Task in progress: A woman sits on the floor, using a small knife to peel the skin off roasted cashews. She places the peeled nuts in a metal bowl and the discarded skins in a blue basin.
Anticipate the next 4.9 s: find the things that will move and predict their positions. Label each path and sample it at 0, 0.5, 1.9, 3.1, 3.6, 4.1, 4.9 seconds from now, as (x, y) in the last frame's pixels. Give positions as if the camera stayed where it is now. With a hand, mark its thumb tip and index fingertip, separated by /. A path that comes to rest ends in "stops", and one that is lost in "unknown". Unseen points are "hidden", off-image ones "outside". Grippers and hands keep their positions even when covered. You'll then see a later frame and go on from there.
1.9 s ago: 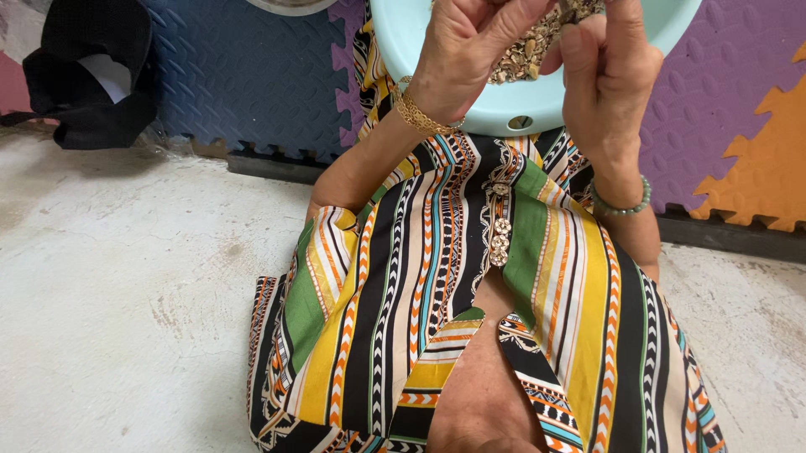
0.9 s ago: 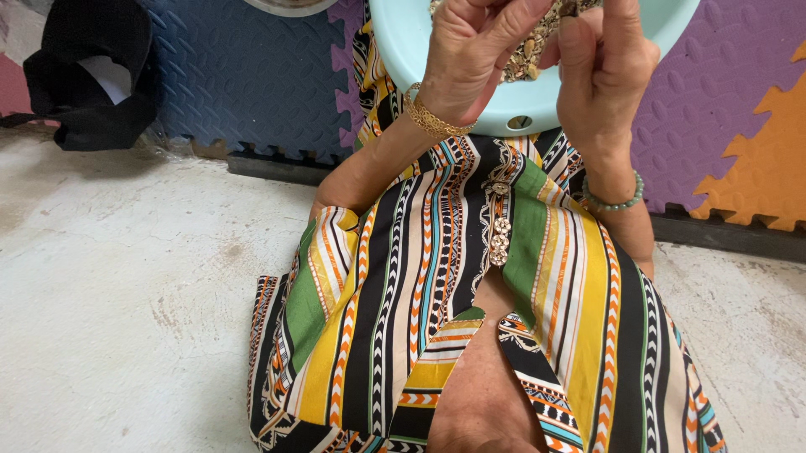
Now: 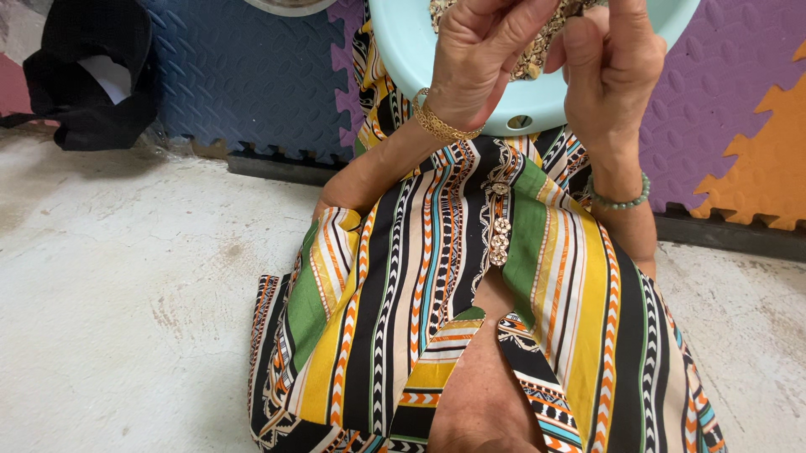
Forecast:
small black-handled knife: hidden hidden hidden (569, 27) (565, 23) (563, 21) (570, 11)
left hand: (546, 6)/outside (544, 8)/outside (547, 4)/outside outside (542, 16)/outside (544, 15)/outside (537, 6)/outside
right hand: (580, 15)/outside (584, 14)/outside (586, 5)/outside (577, 34)/outside (569, 33)/outside (569, 31)/outside (580, 20)/(571, 0)

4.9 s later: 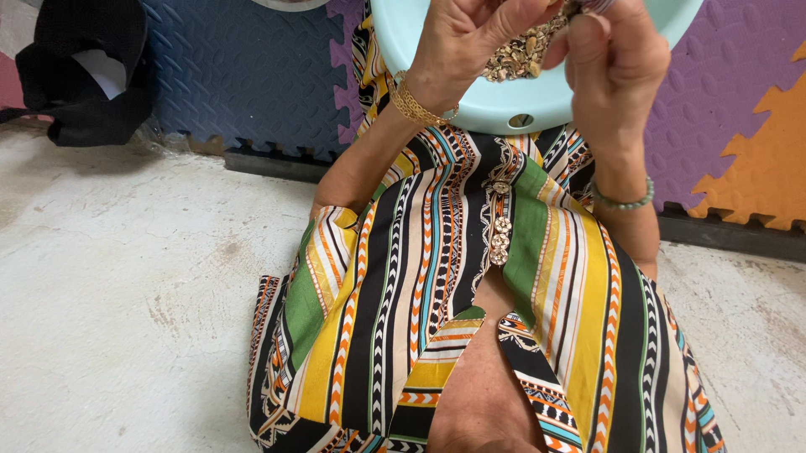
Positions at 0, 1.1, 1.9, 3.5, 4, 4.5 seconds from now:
small black-handled knife: (573, 9) (564, 15) (567, 18) (616, 42) (639, 13) (564, 42)
left hand: (540, 3)/outside (535, 4)/outside (528, 2)/outside (593, 30)/outside (630, 1)/outside outside
right hand: (583, 18)/outside (571, 23)/outside (571, 31)/outside (587, 67)/(565, 22) (616, 39)/(603, 5) (545, 48)/(532, 16)

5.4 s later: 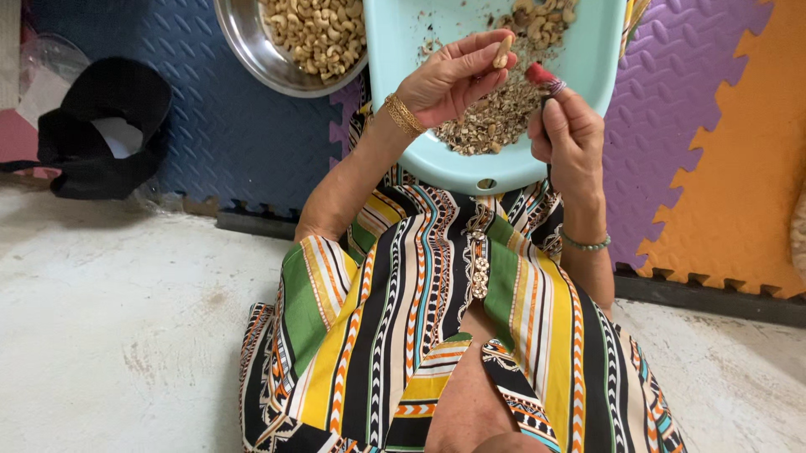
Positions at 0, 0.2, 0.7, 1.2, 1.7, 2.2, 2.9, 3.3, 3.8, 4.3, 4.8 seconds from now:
small black-handled knife: (547, 98) (543, 90) (541, 92) (530, 102) (521, 103) (543, 100) (539, 101) (537, 102) (541, 101) (534, 99) (534, 103)
cashew nut: (502, 52) (503, 51) (511, 63) (512, 73) (507, 64) (513, 74) (510, 74) (514, 81) (512, 76) (519, 80) (514, 85)
left hand: (491, 55)/(508, 36) (489, 59)/(504, 37) (502, 76)/(488, 33) (504, 86)/(511, 67) (496, 63)/(508, 44) (500, 77)/(521, 48) (506, 86)/(527, 48) (509, 95)/(527, 54) (505, 96)/(518, 58) (513, 100)/(529, 58) (508, 102)/(523, 61)
right hand: (548, 101)/(538, 70) (545, 96)/(534, 65) (544, 93)/(531, 62) (535, 102)/(538, 61) (526, 110)/(528, 66) (550, 104)/(546, 64) (548, 101)/(546, 61) (534, 111)/(541, 69) (540, 113)/(547, 69) (539, 110)/(533, 83) (533, 111)/(530, 80)

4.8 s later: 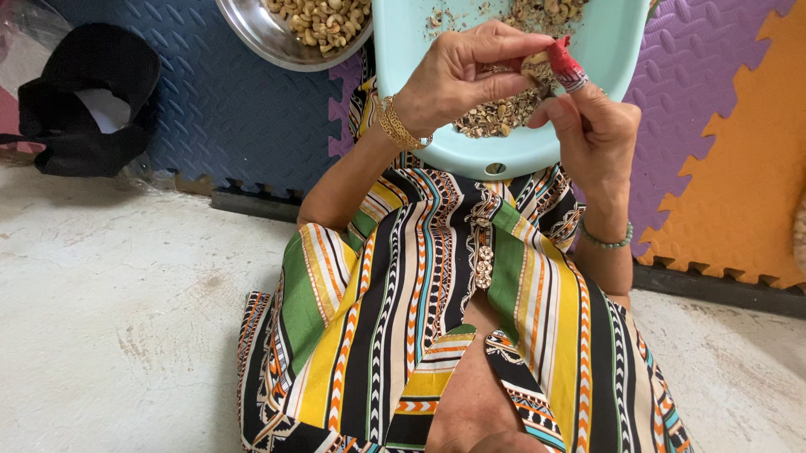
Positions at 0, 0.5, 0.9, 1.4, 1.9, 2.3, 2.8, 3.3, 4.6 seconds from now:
small black-handled knife: (554, 87) (547, 87) (549, 88) (550, 90) (547, 85) (560, 81) (559, 83) (548, 84) (537, 86)
cashew nut: (535, 65) (533, 65) (530, 71) (529, 72) (535, 72) (533, 62) (520, 50) (520, 52) (525, 68)
left hand: (527, 85)/(547, 39) (526, 83)/(546, 39) (524, 87)/(541, 49) (524, 87)/(540, 50) (531, 90)/(542, 49) (526, 79)/(541, 43) (510, 51)/(528, 31) (509, 57)/(525, 32) (522, 83)/(538, 47)
right hand: (553, 95)/(552, 60) (552, 94)/(536, 113) (547, 95)/(548, 63) (549, 94)/(545, 68) (554, 88)/(548, 73) (562, 83)/(558, 50) (565, 85)/(555, 57) (550, 88)/(550, 47) (546, 90)/(544, 67)

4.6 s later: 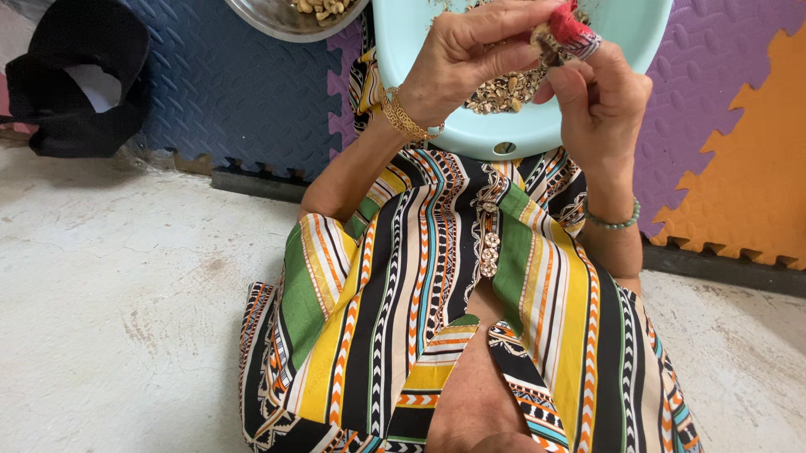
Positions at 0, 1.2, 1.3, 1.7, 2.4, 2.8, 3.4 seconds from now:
small black-handled knife: (554, 58) (560, 52) (560, 50) (558, 53) (563, 46) (562, 51) (577, 43)
cashew nut: (542, 38) (543, 41) (545, 38) (543, 41) (546, 33) (546, 29) (543, 17)
left hand: (538, 55)/(557, 12) (541, 60)/(557, 10) (541, 57)/(556, 9) (543, 60)/(558, 10) (539, 53)/(552, 4) (535, 53)/(548, 5) (531, 40)/(546, 12)
right hand: (565, 62)/(564, 35) (568, 54)/(562, 40) (568, 57)/(566, 27) (565, 56)/(562, 28) (573, 49)/(567, 17) (563, 60)/(570, 14) (584, 41)/(578, 11)

